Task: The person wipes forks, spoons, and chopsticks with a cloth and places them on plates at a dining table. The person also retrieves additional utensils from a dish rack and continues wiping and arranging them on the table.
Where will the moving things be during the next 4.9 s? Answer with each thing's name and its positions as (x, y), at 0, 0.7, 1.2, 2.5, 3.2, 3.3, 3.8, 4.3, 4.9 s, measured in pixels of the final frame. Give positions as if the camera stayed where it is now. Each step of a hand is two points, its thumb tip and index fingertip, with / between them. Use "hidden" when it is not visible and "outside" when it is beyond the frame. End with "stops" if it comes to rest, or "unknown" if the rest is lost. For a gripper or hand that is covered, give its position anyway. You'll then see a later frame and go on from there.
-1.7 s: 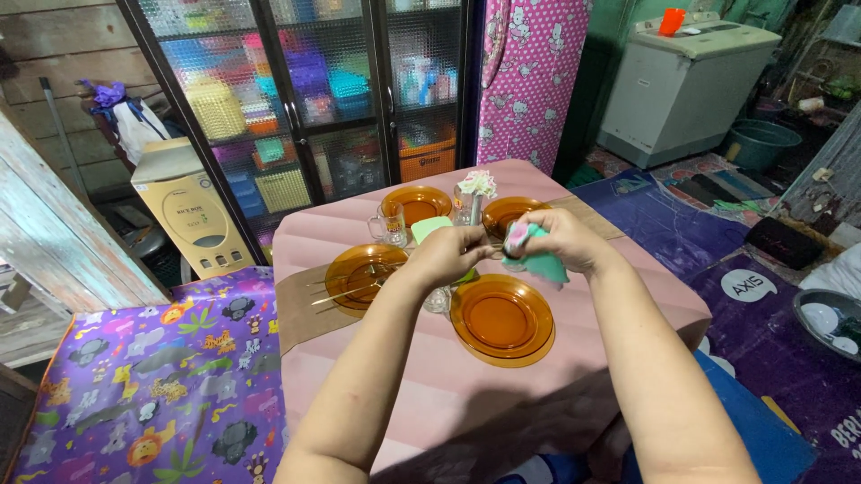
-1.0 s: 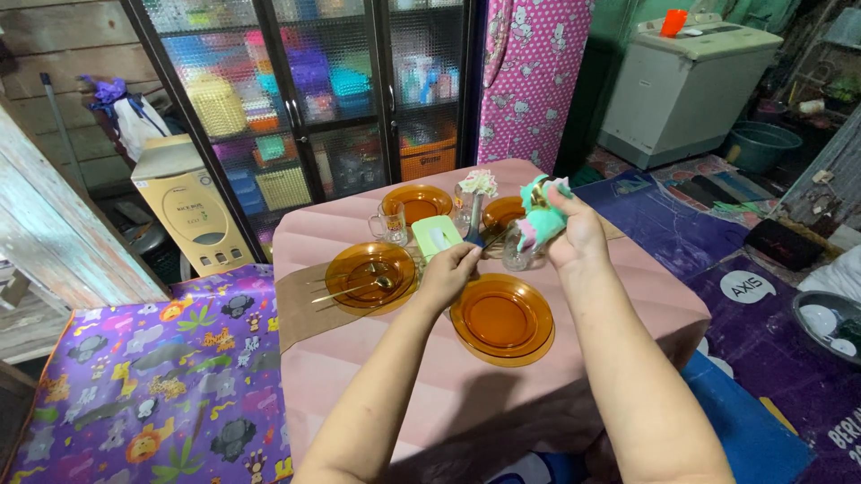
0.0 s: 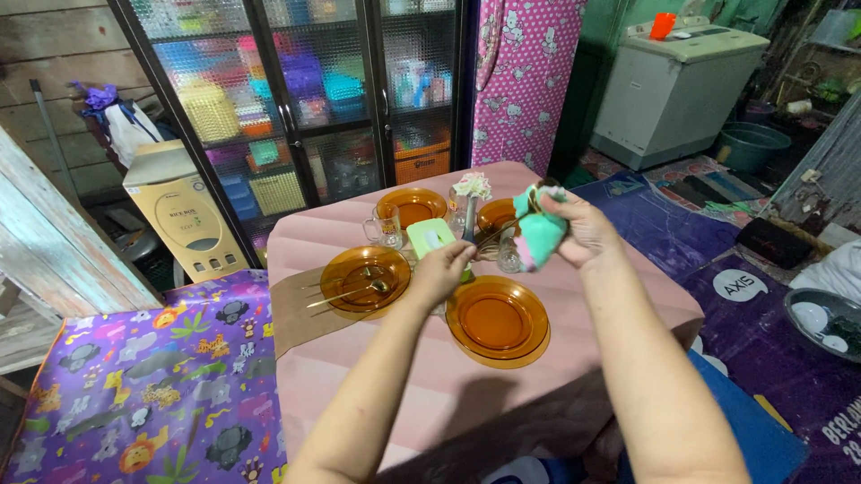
green and pink cloth: (537, 229) (529, 222) (517, 239) (512, 262) (514, 244) (519, 263) (526, 282) (521, 279) (530, 287)
gold spoon: (499, 231) (517, 215) (526, 198) (484, 219) (485, 219) (491, 221) (480, 229) stops
left hand: (473, 250)/(480, 251) (491, 252)/(501, 256) (496, 253)/(507, 248) (481, 204)/(482, 207) (489, 212)/(489, 215) (500, 215)/(499, 216) (468, 202)/(466, 204) (490, 217)/(487, 222) (478, 219)/(478, 213)
right hand: (536, 198)/(540, 190) (538, 186)/(545, 189) (511, 210)/(523, 207) (501, 253)/(498, 236) (510, 253)/(510, 240) (505, 247)/(502, 237) (511, 271)/(506, 260) (506, 268)/(501, 255) (513, 276)/(506, 263)

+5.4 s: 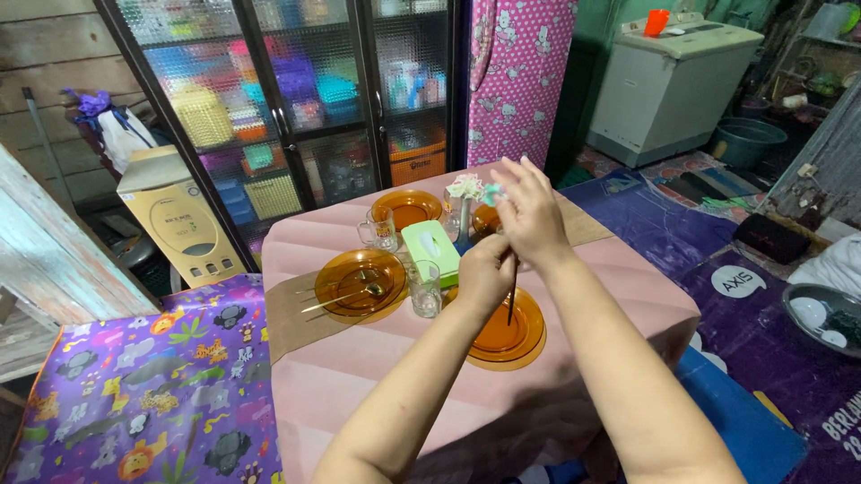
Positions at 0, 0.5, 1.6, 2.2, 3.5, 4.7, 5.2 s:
green and pink cloth: (491, 195) (526, 208) (511, 244) (539, 221) (509, 271) (561, 391) (568, 396)
gold spoon: (514, 269) (514, 265) (496, 254) (522, 253) (468, 220) (506, 317) (521, 327)
left hand: (515, 248)/(521, 250) (523, 251)/(525, 244) (499, 264)/(505, 258) (520, 260)/(527, 258) (465, 206)/(464, 204) (520, 318)/(518, 320) (523, 343)/(522, 336)
right hand: (497, 195)/(491, 173) (528, 168)/(528, 180) (492, 221)/(498, 241) (583, 174)/(541, 203) (504, 252)/(499, 244) (561, 369)/(563, 363) (569, 377)/(570, 372)

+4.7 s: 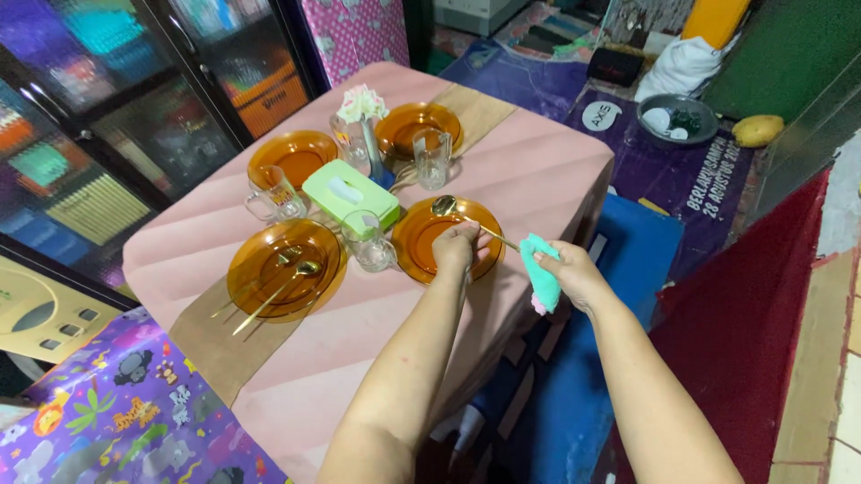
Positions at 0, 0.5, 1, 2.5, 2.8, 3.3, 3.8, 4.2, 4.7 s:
green and pink cloth: (541, 273) (540, 273) (540, 271) (560, 259) (565, 225) (522, 169) (419, 119) (254, 124) outside
gold spoon: (482, 227) (490, 231) (493, 229) (501, 238) (501, 238) (501, 238) (501, 238) hidden hidden
left hand: (478, 222)/(475, 225) (484, 244)/(479, 238) (486, 243)/(481, 238) (483, 243)/(475, 242) (489, 214)/(479, 212) (461, 178)/(443, 146) (350, 165)/(294, 114) (195, 204)/(61, 156) outside
right hand: (535, 254)/(533, 247) (536, 257)/(533, 252) (534, 255)/(531, 253) (556, 243)/(559, 240) (554, 216)/(559, 205) (530, 172)/(524, 148) (443, 121)/(417, 65) (280, 119)/(225, 55) (20, 218)/outside

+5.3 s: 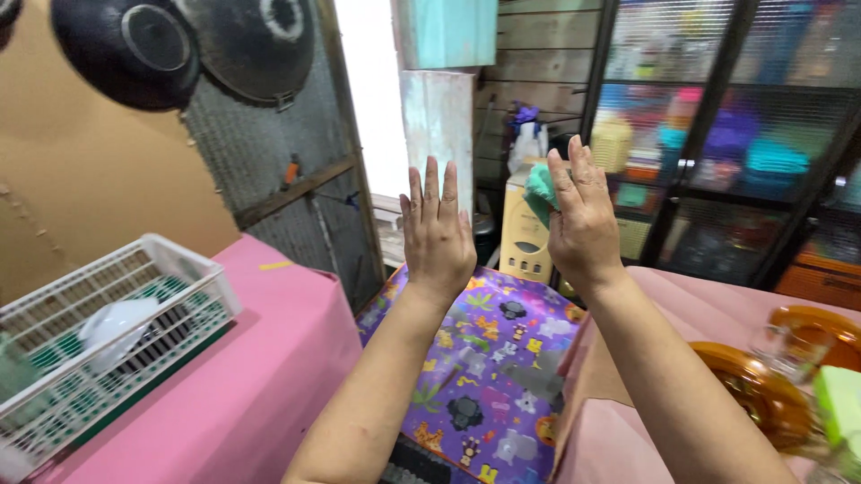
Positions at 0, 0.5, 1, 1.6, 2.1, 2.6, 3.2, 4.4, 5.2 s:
green and pink cloth: (540, 192) (416, 189) (327, 186) (244, 189) (154, 216) (11, 254) outside outside outside
left hand: (464, 213)/(452, 166) (352, 214)/(329, 168) (265, 216)/(238, 173) (180, 235)/(143, 187) (90, 261)/(38, 216) outside outside outside outside
right hand: (554, 197)/(550, 155) (439, 193)/(416, 150) (360, 194)/(324, 147) (281, 192)/(236, 149) (188, 214)/(138, 173) (31, 253)/outside outside outside outside

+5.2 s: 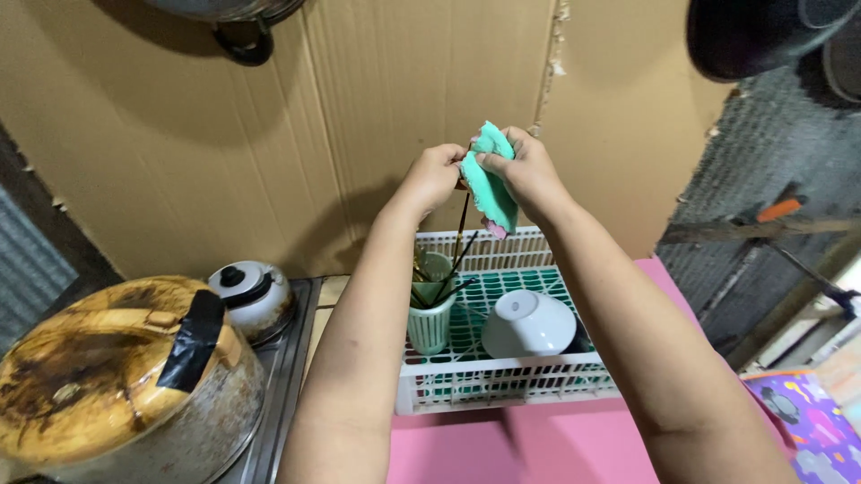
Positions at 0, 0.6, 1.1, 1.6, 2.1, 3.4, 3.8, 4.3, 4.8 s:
green and pink cloth: (490, 179) (650, 184) outside outside outside hidden hidden hidden hidden
gold fork: (465, 202) (598, 215) (801, 270) outside outside hidden hidden hidden hidden
left hand: (465, 166)/(479, 161) (596, 182)/(611, 172) (811, 231)/(821, 220) outside outside unknown
right hand: (471, 156)/(478, 145) (635, 152)/(647, 141) outside outside outside unknown

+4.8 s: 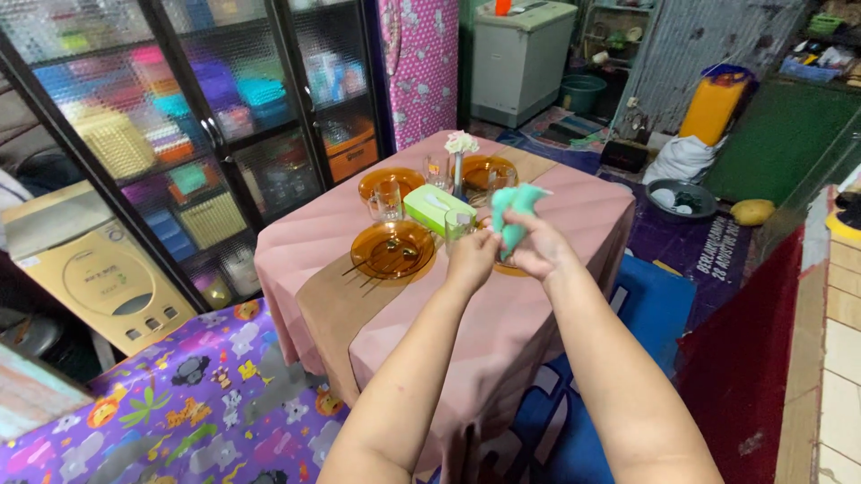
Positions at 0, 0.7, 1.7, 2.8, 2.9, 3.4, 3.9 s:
green and pink cloth: (513, 215) (522, 210) (541, 188) (534, 201) (529, 204) (534, 186) (558, 171)
gold fork: (492, 243) (510, 231) (526, 228) (520, 223) (516, 208) (519, 215) (531, 210)
left hand: (497, 236)/(501, 240) (509, 228)/(515, 241) (522, 236)/(527, 247) (519, 223)/(526, 228) (511, 222)/(520, 225) (517, 214)/(525, 223) (519, 219)/(529, 229)
right hand: (500, 214)/(504, 205) (517, 199)/(522, 203) (549, 193)/(545, 186) (534, 178)/(532, 193) (516, 191)/(520, 194) (522, 171)/(531, 176) (553, 149)/(565, 171)

